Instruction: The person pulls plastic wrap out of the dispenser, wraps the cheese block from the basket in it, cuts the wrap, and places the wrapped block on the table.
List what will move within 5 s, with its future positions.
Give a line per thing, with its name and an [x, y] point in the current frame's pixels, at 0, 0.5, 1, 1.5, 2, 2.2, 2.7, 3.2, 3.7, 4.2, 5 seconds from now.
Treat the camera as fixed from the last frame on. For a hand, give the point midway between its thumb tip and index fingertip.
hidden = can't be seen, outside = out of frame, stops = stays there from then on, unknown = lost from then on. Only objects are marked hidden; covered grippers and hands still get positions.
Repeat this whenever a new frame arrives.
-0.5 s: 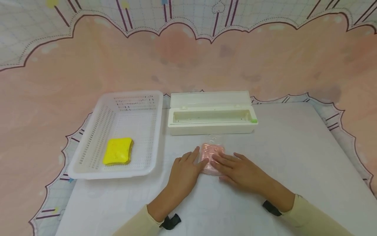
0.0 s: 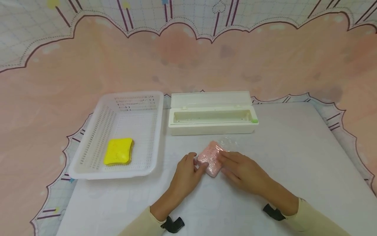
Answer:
pink cheese block in plastic wrap: [212, 158] [214, 157] [216, 157] [216, 156] [216, 154] [217, 154] [218, 154] [218, 153] [218, 157] [216, 159] [216, 161]
left hand: [197, 160] [200, 157] [200, 157] [203, 159] [205, 153] [205, 151] [203, 172] [212, 179] [210, 163] [207, 161] [208, 167]
right hand: [216, 164] [223, 163] [224, 163] [224, 163] [224, 164] [223, 164] [226, 170] [217, 180] [218, 165] [215, 165] unknown

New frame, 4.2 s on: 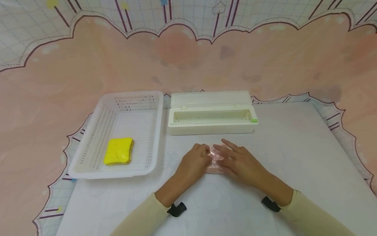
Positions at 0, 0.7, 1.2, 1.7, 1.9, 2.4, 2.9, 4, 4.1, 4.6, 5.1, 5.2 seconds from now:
pink cheese block in plastic wrap: [216, 159] [216, 162] [217, 163] [219, 165] [227, 160] [267, 142] [277, 144] [273, 142] stops
left hand: [206, 161] [207, 167] [205, 154] [211, 157] [218, 150] [254, 140] [264, 146] [234, 138] [222, 130] [182, 123] stops

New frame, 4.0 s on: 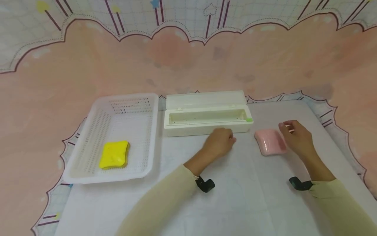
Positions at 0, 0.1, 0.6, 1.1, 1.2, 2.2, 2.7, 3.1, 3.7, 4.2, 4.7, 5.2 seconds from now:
clear plastic wrap sheet: hidden hidden hidden [205, 121] [205, 122] [205, 117] [206, 115] [207, 113] [208, 121] [210, 134] [210, 164] [211, 165]
left hand: [229, 138] [217, 130] [178, 124] [175, 125] [175, 125] [174, 119] [173, 112] [171, 108] [164, 118] [158, 151] [169, 202] [180, 205]
right hand: [274, 122] [267, 119] [226, 119] [226, 123] [226, 123] [227, 115] [230, 111] [235, 105] [247, 113] [265, 143] [251, 186] [236, 190]

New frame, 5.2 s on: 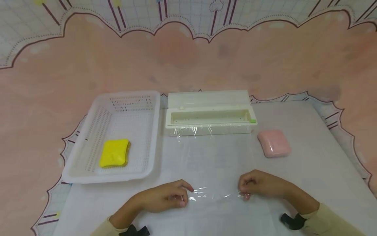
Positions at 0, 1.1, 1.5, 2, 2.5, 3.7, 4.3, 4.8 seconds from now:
yellow cheese block: [115, 153] [115, 153] [115, 153] [115, 153] [115, 153] [115, 154] [119, 150] [139, 136]
clear plastic wrap sheet: [213, 167] [214, 175] stops
left hand: [181, 207] [172, 192] [185, 183] [181, 184] [148, 165] [117, 144] [113, 140] [124, 134]
right hand: [239, 192] [251, 184] [236, 177] [238, 180] stops

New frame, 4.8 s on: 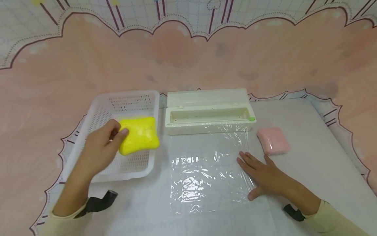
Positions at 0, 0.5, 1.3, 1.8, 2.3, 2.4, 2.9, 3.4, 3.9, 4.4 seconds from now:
yellow cheese block: [138, 135] [206, 168] [215, 170] stops
clear plastic wrap sheet: [211, 173] [211, 173] [211, 173] [211, 173] [212, 171] [212, 171] [212, 164] [212, 162] stops
left hand: [123, 134] [188, 166] [203, 169] [197, 178] [175, 211] [175, 209] [175, 194] [174, 178] [192, 184] [197, 182]

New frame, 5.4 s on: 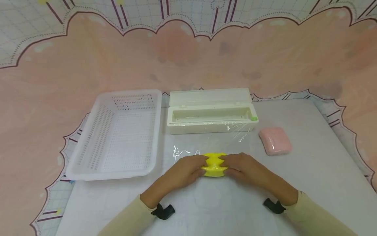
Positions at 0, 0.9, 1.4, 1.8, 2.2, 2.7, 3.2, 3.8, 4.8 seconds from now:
yellow cheese block: [214, 165] [213, 145] [213, 143] [213, 141] stops
clear plastic wrap sheet: [213, 154] [213, 141] stops
left hand: [203, 169] [201, 143] [200, 136] [200, 134] [204, 132] [241, 116] [246, 120] [236, 115] [191, 118]
right hand: [219, 169] [214, 137] [216, 134] [219, 133] [233, 127] [244, 118] stops

